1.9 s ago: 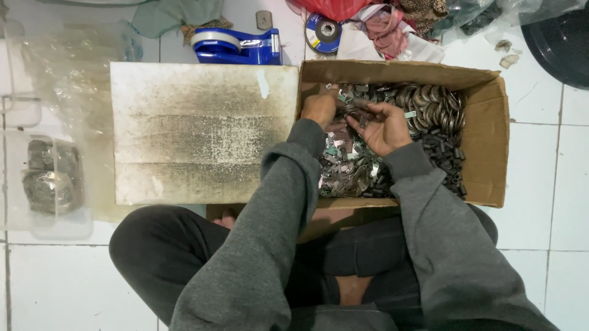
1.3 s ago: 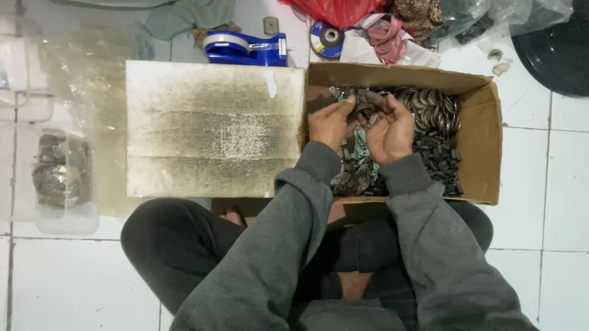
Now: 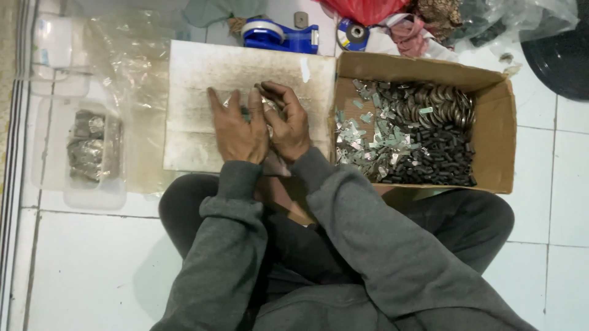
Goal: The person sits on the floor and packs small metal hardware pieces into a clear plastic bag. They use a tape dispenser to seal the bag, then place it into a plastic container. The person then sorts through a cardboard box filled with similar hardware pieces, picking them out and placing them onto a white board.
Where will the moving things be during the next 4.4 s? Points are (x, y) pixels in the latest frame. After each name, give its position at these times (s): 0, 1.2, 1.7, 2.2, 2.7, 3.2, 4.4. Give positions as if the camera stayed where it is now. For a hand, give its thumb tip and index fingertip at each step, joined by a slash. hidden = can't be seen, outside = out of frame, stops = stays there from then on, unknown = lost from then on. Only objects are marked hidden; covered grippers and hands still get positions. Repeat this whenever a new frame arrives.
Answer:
handful of flat metal tabs: hidden hidden hidden (395, 130) (398, 126) (403, 127) (384, 139)
left hand: (258, 96)/(237, 93) (382, 142)/(383, 121) (393, 143)/(386, 141) (402, 93)/(404, 113) (398, 99)/(403, 117) (399, 95)/(408, 122) (383, 141)/(375, 146)
right hand: (265, 105)/(265, 83) (394, 145)/(391, 126) (400, 141)/(400, 135) (402, 129)/(401, 124) (414, 122)/(415, 113) (415, 119)/(416, 112) (385, 148)/(387, 143)

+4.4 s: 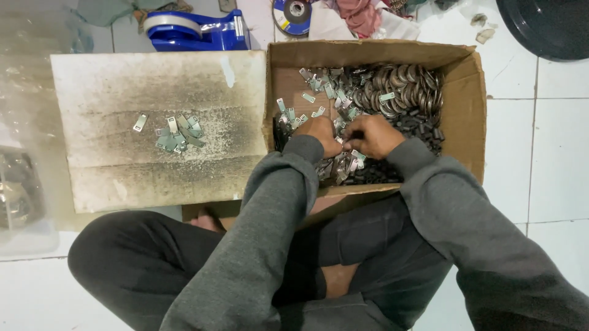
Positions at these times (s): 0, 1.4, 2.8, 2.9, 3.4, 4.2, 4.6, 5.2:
handful of flat metal tabs: (341, 138) (344, 134) (355, 111) (355, 110) (359, 112) (284, 108) (197, 119) (176, 138)
left hand: (337, 143)/(329, 148) (333, 131)/(332, 130) (332, 83)/(349, 102) (332, 80)/(349, 100) (331, 78)/(349, 99) (277, 100)/(273, 95) (180, 102)/(186, 91) (188, 173)/(137, 92)
right hand: (345, 146)/(346, 139) (346, 150)/(342, 122) (397, 96)/(371, 98) (401, 89)/(369, 97) (420, 76)/(368, 97) (281, 92)/(275, 91) (197, 123)/(189, 111) (185, 173)/(192, 99)

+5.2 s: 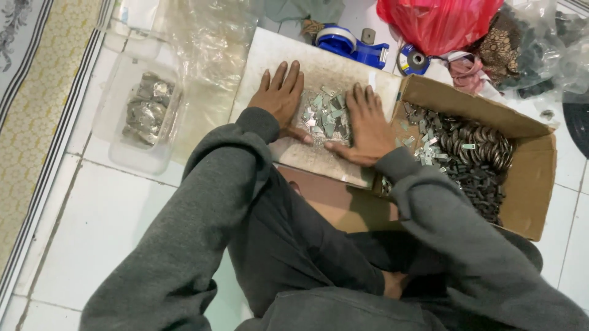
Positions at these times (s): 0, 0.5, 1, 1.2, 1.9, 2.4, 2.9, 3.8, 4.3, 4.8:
handful of flat metal tabs: hidden hidden hidden hidden hidden hidden (418, 137) (429, 120) (446, 128) (451, 129)
left hand: (310, 147)/(302, 72) (313, 107)/(321, 78) (408, 119)/(417, 106) (417, 116)/(429, 114) (397, 123)/(394, 123) (418, 121)/(406, 125) (420, 130)/(407, 130) (450, 79)/(429, 91) (430, 97)/(452, 104) (432, 99)/(456, 105)
right hand: (323, 142)/(346, 90) (317, 116)/(328, 78) (452, 111)/(456, 99) (443, 134)/(438, 126) (407, 144)/(407, 130) (393, 147)/(395, 130) (413, 142)/(417, 130) (434, 121)/(438, 115) (497, 123)/(476, 103) (521, 126)/(509, 104)

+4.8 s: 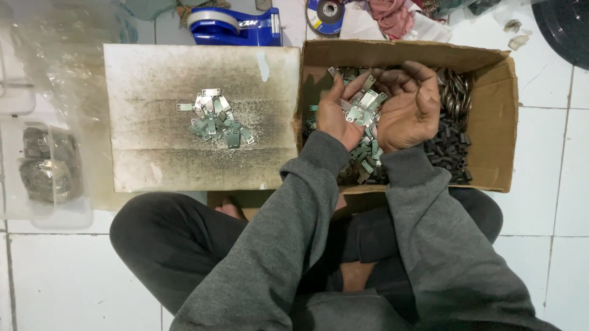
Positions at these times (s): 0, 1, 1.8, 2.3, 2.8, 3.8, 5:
handful of flat metal tabs: (364, 106) (363, 105) (310, 109) (202, 110) (201, 133) hidden hidden
left hand: (334, 75)/(366, 72) (321, 70)/(372, 67) (261, 67)/(302, 54) (144, 93)/(183, 75) (149, 94)/(171, 85) (312, 97)/(309, 76) (324, 114)/(323, 124)
right hand: (423, 92)/(409, 65) (426, 93)/(399, 63) (371, 81)/(325, 46) (216, 98)/(201, 67) (200, 169)/(197, 100) (343, 57)/(337, 39) (343, 137)/(341, 120)

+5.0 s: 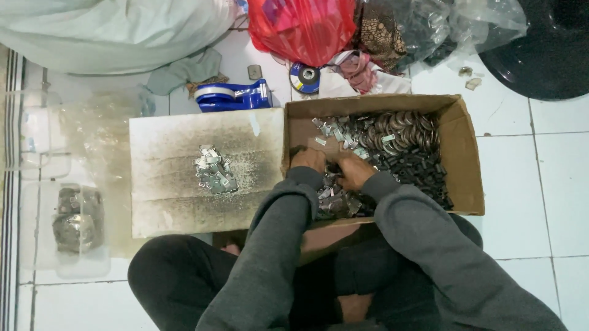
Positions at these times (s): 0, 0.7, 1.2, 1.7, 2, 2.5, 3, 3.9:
handful of flat metal tabs: hidden hidden hidden hidden (326, 149) (330, 152) (341, 157) (338, 167)
left hand: (315, 159)/(316, 167) (325, 159)/(329, 155) (334, 130)/(324, 143) (327, 145)/(322, 152) (315, 107)/(337, 138) (332, 132)/(338, 140) (337, 149)/(336, 145) (346, 157)/(344, 166)
right hand: (334, 178)/(331, 163) (350, 161)/(345, 156) (357, 141)/(356, 156) (333, 178)/(334, 167) (326, 183)/(331, 174) (346, 173)/(350, 167) (363, 160)/(355, 161) (336, 180)/(336, 169)

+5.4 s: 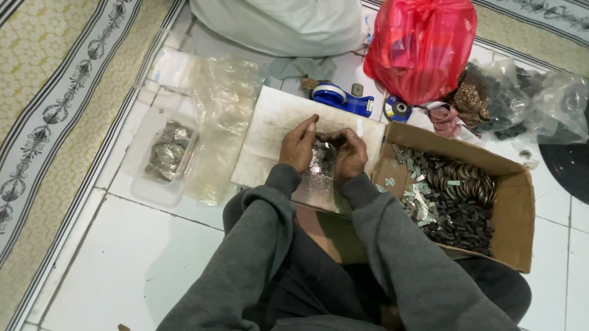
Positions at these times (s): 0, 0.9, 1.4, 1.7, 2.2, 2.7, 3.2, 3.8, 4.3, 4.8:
handful of flat metal tabs: hidden hidden hidden hidden hidden hidden hidden (402, 177) (414, 179) (423, 172)
left hand: (312, 125)/(317, 116) (394, 145)/(389, 131) (410, 164)/(401, 152) (408, 155)/(397, 150) (405, 157)/(400, 157) (398, 150)/(393, 154) (398, 157)/(393, 152) (401, 165)/(398, 168) (420, 172)/(409, 169) (429, 176)/(422, 164)
right hand: (351, 132)/(334, 138) (402, 148)/(414, 132) (407, 174)/(416, 153) (408, 171)/(416, 155) (412, 166)/(413, 157) (409, 171)/(412, 155) (405, 176)/(402, 162) (399, 177)/(402, 171) (422, 174)/(420, 173) (433, 170)/(429, 169)

